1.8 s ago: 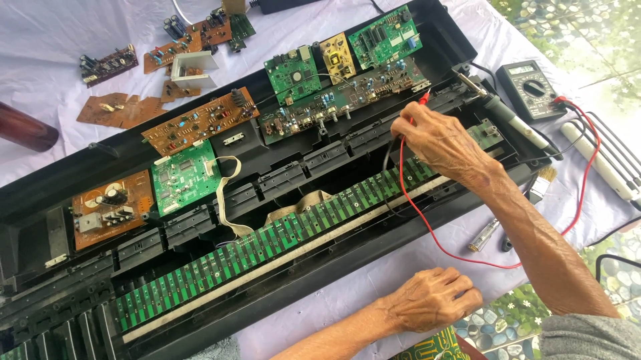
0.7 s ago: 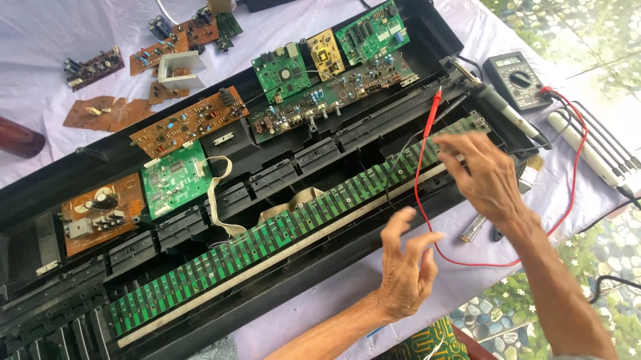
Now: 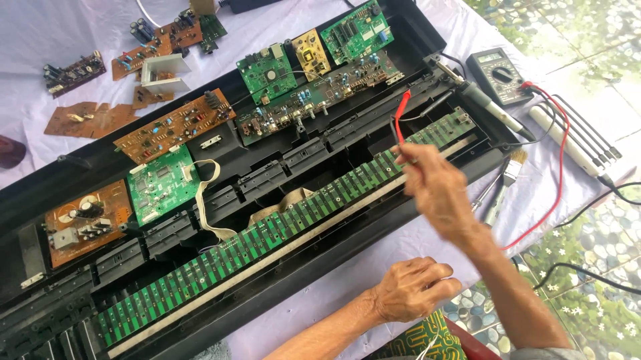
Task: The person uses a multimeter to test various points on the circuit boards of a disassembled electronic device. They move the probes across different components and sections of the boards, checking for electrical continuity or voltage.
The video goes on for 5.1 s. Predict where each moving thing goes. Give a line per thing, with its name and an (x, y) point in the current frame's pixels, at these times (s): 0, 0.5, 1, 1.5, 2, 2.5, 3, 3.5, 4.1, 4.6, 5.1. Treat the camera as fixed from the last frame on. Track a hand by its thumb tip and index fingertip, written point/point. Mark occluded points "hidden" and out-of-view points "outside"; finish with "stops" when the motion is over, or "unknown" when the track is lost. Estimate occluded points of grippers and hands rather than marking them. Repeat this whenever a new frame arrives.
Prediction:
red multimeter probe with lead: (403, 106) (398, 128) (410, 131) (413, 127) (393, 126) (397, 140) (432, 203) (444, 199) (441, 185) (398, 179) (411, 181)
black multimeter probe with lead: (434, 104) (434, 104) (434, 104) (434, 104) (434, 104) (434, 104) (434, 104) (434, 104) (434, 104) (378, 147) (386, 167)
left hand: (443, 278)/(456, 286) (444, 274)/(449, 286) (433, 277)/(450, 284) (434, 274)/(450, 283) (435, 276)/(447, 284) (436, 275)/(448, 282) (426, 261)/(447, 249) (426, 244)/(428, 222) (432, 254)/(433, 232) (434, 251)/(422, 227) (445, 272)/(450, 250)
right hand: (408, 165)/(401, 151) (440, 203)/(423, 178) (466, 153)/(454, 152) (397, 123)/(425, 136) (379, 136)/(400, 139) (391, 148)/(390, 147) (419, 218)/(423, 216) (430, 208)/(433, 212) (424, 179)/(419, 190) (374, 171)/(368, 170) (388, 156)/(376, 165)

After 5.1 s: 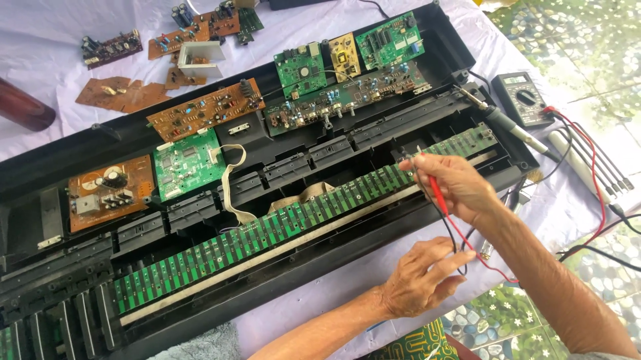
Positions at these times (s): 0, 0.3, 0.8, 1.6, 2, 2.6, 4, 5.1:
red multimeter probe with lead: (435, 187) (444, 200) (578, 162) (456, 116) (465, 114) (468, 109) (480, 117) (480, 117)
black multimeter probe with lead: (414, 170) (419, 162) (562, 97) (449, 106) (462, 102) (468, 95) (471, 108) (473, 106)
left hand: (461, 277)/(469, 256) (478, 304)/(482, 293) (477, 293)/(479, 265) (458, 275)/(511, 289) (475, 279)/(460, 273) (477, 267)/(478, 254) (448, 237)/(465, 240) (459, 243)/(469, 251)
right hand: (414, 161)/(400, 168) (420, 169)/(406, 169) (544, 112)/(537, 117) (439, 125)/(463, 128) (443, 123)/(472, 125) (445, 120)/(472, 122) (481, 241)/(499, 212) (504, 166)/(504, 167)

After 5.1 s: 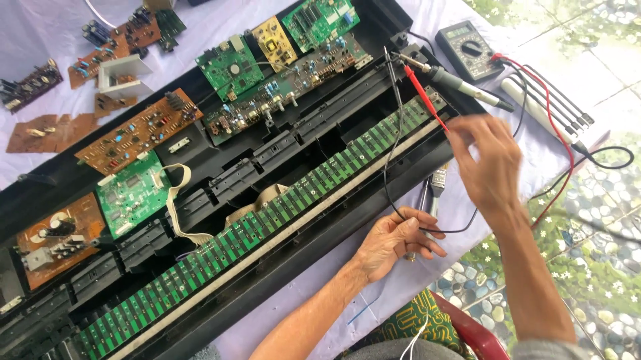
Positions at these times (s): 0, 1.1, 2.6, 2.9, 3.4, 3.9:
red multimeter probe with lead: (418, 86) (408, 78) (396, 82) (393, 79) (379, 93) (385, 94)
black multimeter probe with lead: (393, 78) (393, 78) (389, 86) (389, 85) (370, 90) (372, 90)
left hand: (419, 221)/(432, 225) (431, 233)/(446, 233) stops
right hand: (451, 130)/(450, 132) (397, 104)/(405, 105) (400, 97)/(404, 71) (397, 95)/(401, 81) (381, 110)/(380, 89) (379, 110)/(397, 90)

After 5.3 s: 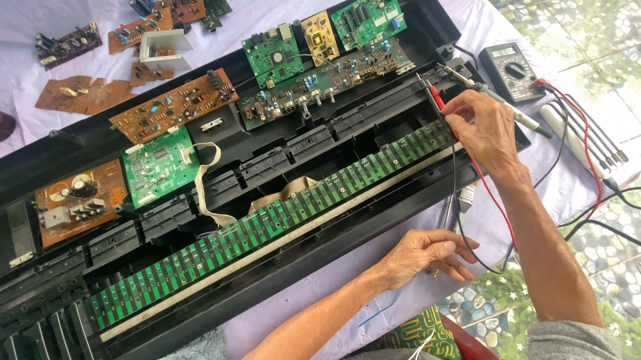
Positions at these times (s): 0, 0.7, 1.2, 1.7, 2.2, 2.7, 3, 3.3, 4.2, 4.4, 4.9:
black multimeter probe with lead: (431, 98) (435, 99) (431, 98) (416, 99) (431, 98) stops
left hand: (455, 244)/(472, 245) (455, 244)/(473, 246) (454, 245)/(473, 245) (456, 245)/(472, 245) (427, 231)/(436, 233) (369, 225)/(378, 221) (341, 253)/(348, 246) (301, 231)/(309, 221) (169, 192)/(174, 182) (172, 188)/(174, 179) (179, 186)/(184, 179)
right hand: (446, 119)/(444, 111) (447, 113)/(446, 99) (442, 111)/(442, 103) (427, 120)/(432, 114) (473, 189)/(473, 176) (456, 276)/(452, 262) (441, 271)/(437, 271) (350, 314)/(339, 304) outside outside outside

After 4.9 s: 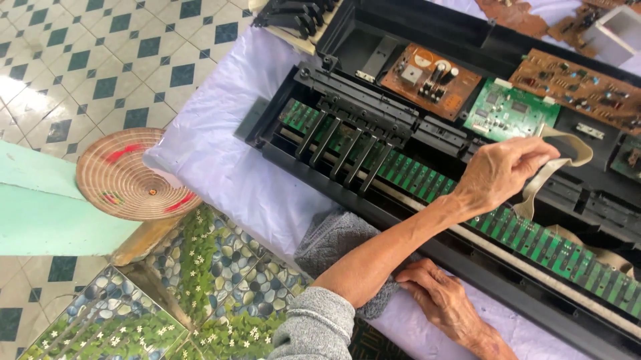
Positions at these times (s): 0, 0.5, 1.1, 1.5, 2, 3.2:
left hand: (547, 158)/(555, 157) (542, 161)/(550, 163) (550, 173)/(555, 171) (546, 171)/(554, 171) (541, 156)/(552, 155) (550, 193)/(569, 179)
right hand: (405, 284)/(397, 280) (404, 290)/(398, 279) (411, 285)/(401, 279) (419, 288)/(409, 282) (418, 288)/(413, 281) (424, 289)/(417, 282)

